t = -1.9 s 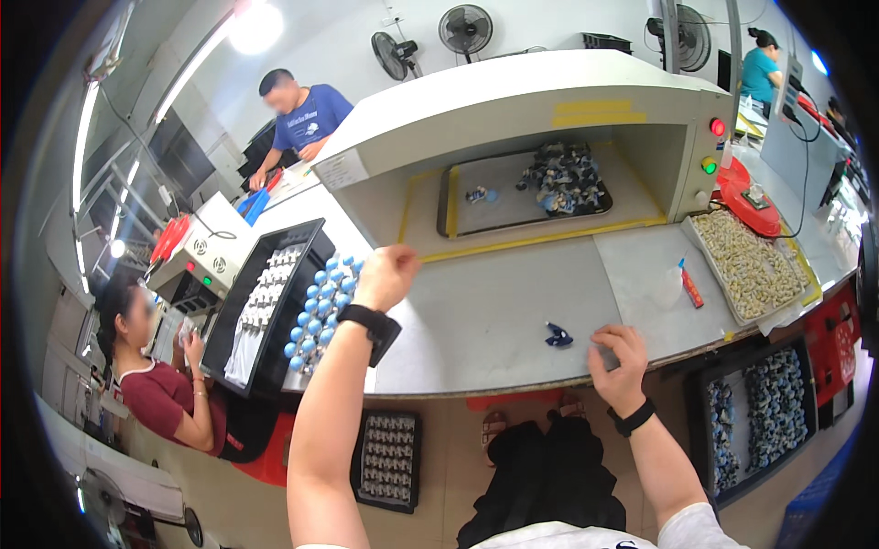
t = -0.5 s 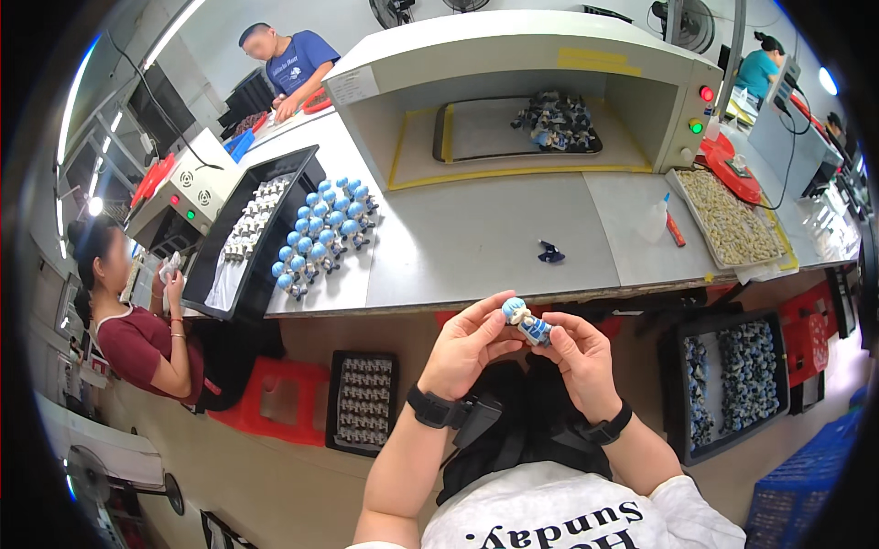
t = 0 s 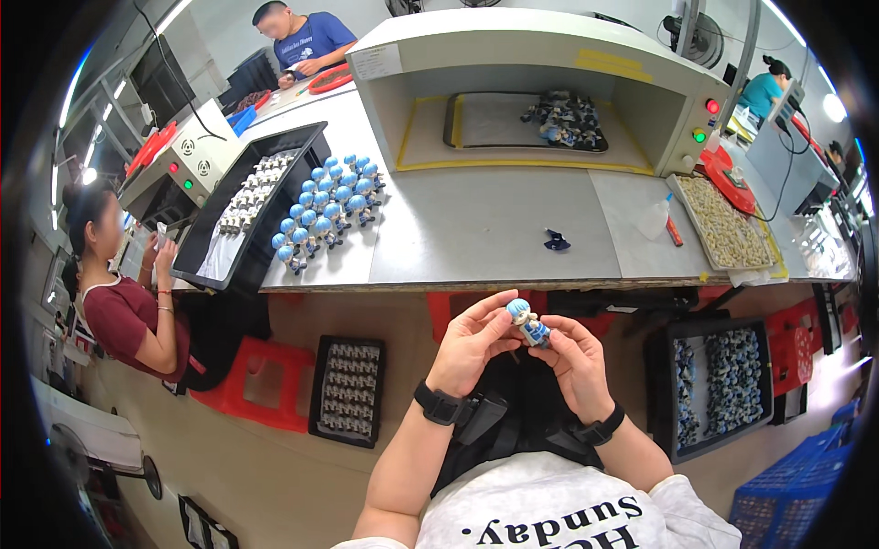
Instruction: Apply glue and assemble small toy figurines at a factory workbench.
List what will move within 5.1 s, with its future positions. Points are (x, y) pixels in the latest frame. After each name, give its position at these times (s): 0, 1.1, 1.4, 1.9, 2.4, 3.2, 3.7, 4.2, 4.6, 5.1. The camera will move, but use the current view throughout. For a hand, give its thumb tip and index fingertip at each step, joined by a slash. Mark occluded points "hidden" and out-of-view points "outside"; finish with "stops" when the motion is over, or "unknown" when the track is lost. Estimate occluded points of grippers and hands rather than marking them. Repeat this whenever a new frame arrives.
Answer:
blue-haired toy figurine: (527, 323) (536, 327) (535, 328) (533, 330) (535, 327) (539, 328) (520, 315) (508, 327) (494, 319) (493, 320)
white glue bottle with blue nozzle: (655, 218) (655, 218) (655, 218) (655, 218) (655, 218) (655, 218) (655, 218) (662, 218) (603, 287) (546, 370)
left hand: (505, 313)/(515, 293) (519, 319)/(525, 304) (518, 320)/(524, 305) (514, 320)/(523, 310) (533, 338)/(529, 302) (510, 325)/(528, 324) (482, 307)/(520, 310) (472, 321)/(508, 314) (462, 314)/(507, 307) (469, 325)/(494, 319)
right hand: (556, 332)/(544, 318) (555, 335)/(548, 320) (554, 334)/(547, 320) (556, 333)/(547, 321) (560, 332)/(556, 320) (559, 325)/(553, 314) (637, 240)/(663, 227) (654, 221)/(665, 206) (606, 291)/(604, 263) (543, 375)/(539, 348)

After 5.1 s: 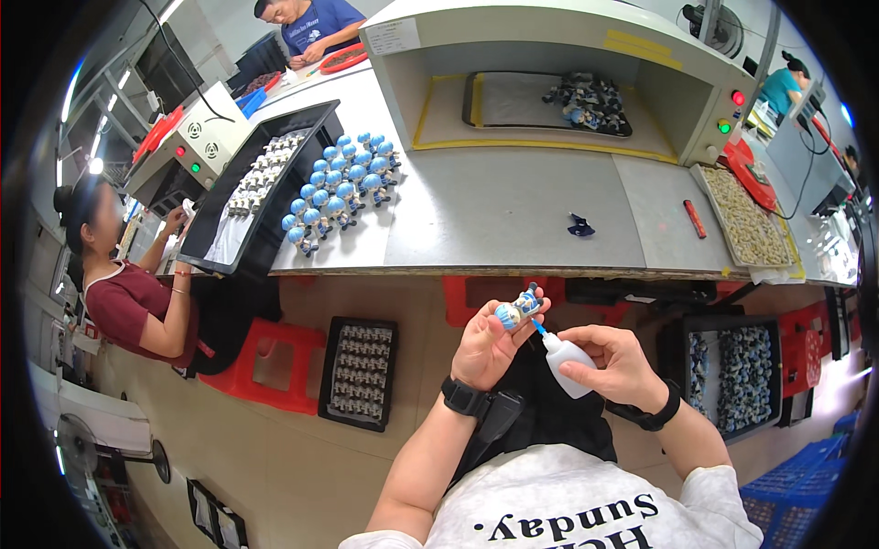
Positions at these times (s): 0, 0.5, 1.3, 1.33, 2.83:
white glue bottle with blue nozzle: (569, 364) (579, 362) (581, 361) (581, 362) (682, 216)
right hand: (565, 368)/(562, 339) (574, 361)/(569, 335) (574, 360)/(570, 335) (574, 360)/(570, 336) (675, 221)/(687, 206)

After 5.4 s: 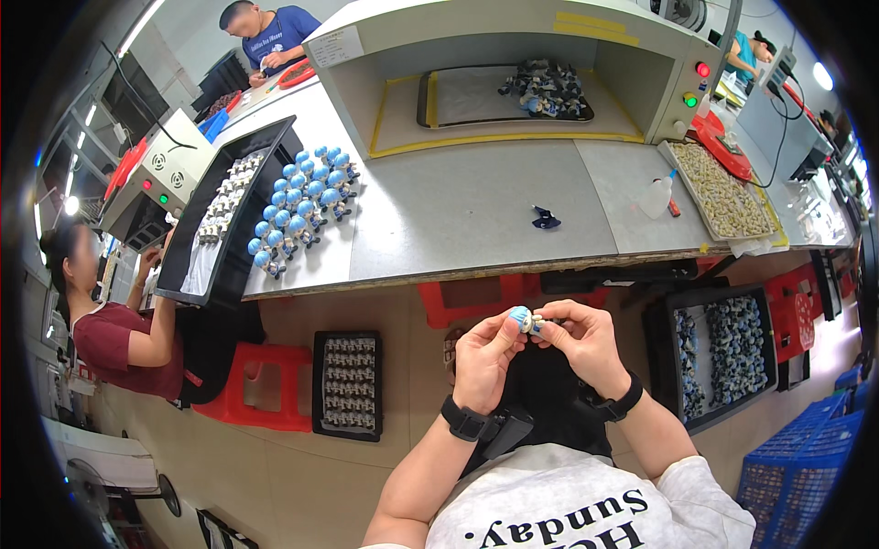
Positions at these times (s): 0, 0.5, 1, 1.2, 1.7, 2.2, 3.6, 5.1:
blue-haired toy figurine: (529, 323) (528, 323) (526, 323) (527, 322) (525, 320) (525, 321) (529, 317) (500, 331)

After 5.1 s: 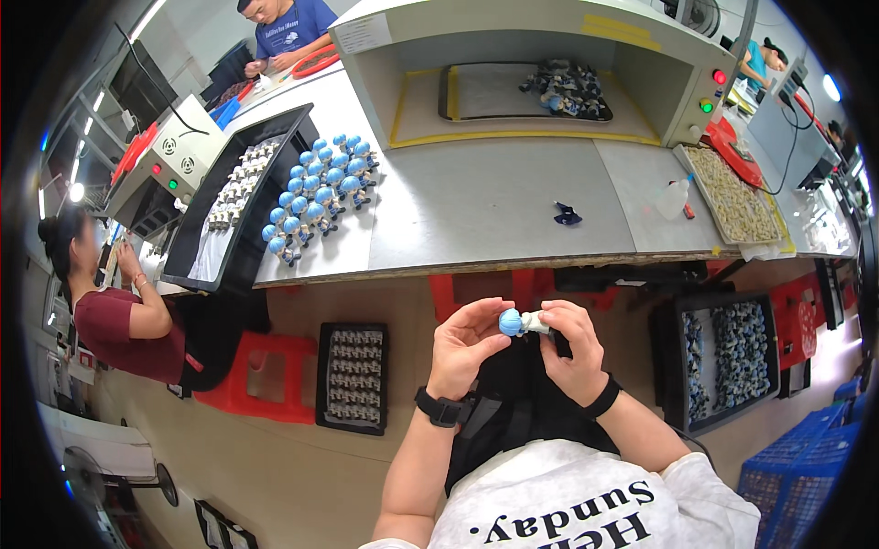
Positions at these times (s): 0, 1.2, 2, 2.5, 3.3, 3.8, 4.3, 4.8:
blue-haired toy figurine: (523, 323) (299, 228) (299, 243) stops
left hand: (508, 342)/(500, 300) (318, 229)/(303, 227) (310, 237)/(290, 231) (301, 245)/(313, 254) (681, 370)/(678, 361) (726, 363)/(712, 356) (721, 375)/(709, 348) (717, 369)/(701, 351)
right hand: (546, 332)/(548, 314) (590, 237)/(600, 212) (586, 245)/(598, 221) (584, 252)/(593, 231) (711, 422)/(714, 424) (720, 388)/(711, 410) stops

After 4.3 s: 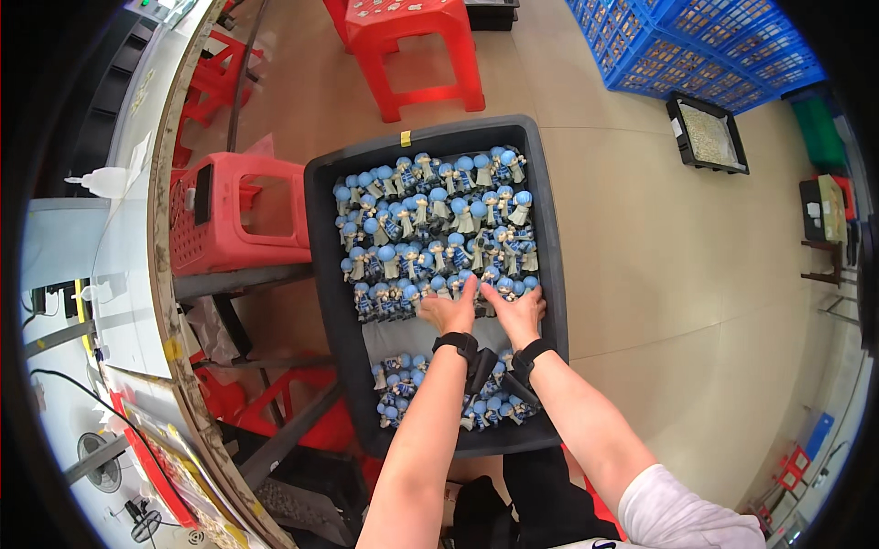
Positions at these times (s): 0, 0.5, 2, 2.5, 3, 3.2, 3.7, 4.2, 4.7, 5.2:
bunch of blue-haired figurines: (483, 290) (485, 291) (480, 290) (480, 300) (471, 403) (438, 509) outside outside outside outside
left hand: (474, 279)/(428, 295) (464, 280)/(433, 306) (460, 287)/(447, 289) (471, 302)/(459, 299) (463, 416)/(440, 396) (437, 530)/(408, 510) outside outside outside outside
right hand: (481, 290)/(541, 287) (486, 290)/(538, 293) (485, 295)/(525, 283) (493, 311)/(524, 293) (502, 413)/(536, 363) (481, 508)/(495, 454) outside outside outside outside

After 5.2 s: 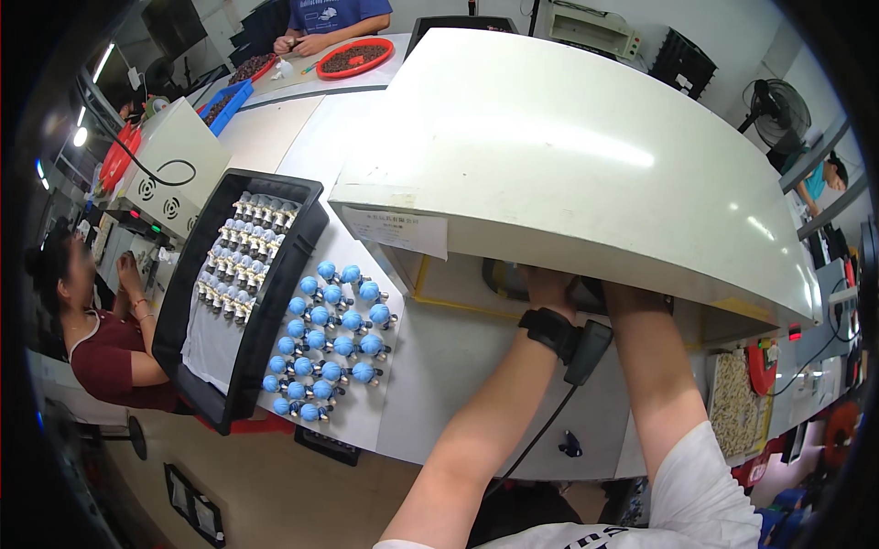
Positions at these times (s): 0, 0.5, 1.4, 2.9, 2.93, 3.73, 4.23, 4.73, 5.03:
bunch of blue-haired figurines: (542, 278) (566, 281) hidden hidden hidden hidden hidden hidden (708, 360)
bunch of blue-haired figurines: (682, 457) (682, 457) (682, 457) (679, 455) (678, 457) (679, 455) (677, 465) (711, 508) (719, 487)
left hand: (551, 245)/(560, 244) (528, 249)/(532, 250) (674, 506)/(673, 499) (676, 451)/(668, 441) (675, 451)/(667, 442) (675, 454)/(666, 443) (669, 468)/(665, 458) (705, 523)/(706, 509) (711, 506)/(713, 488)
right hand: (544, 219)/(551, 200) (578, 279)/(581, 258) (666, 510)/(662, 509) (680, 458)/(664, 463) (678, 459)/(664, 463) (680, 460)/(669, 459) (669, 471)/(664, 470) (691, 523)/(694, 516) (700, 499)/(709, 474)

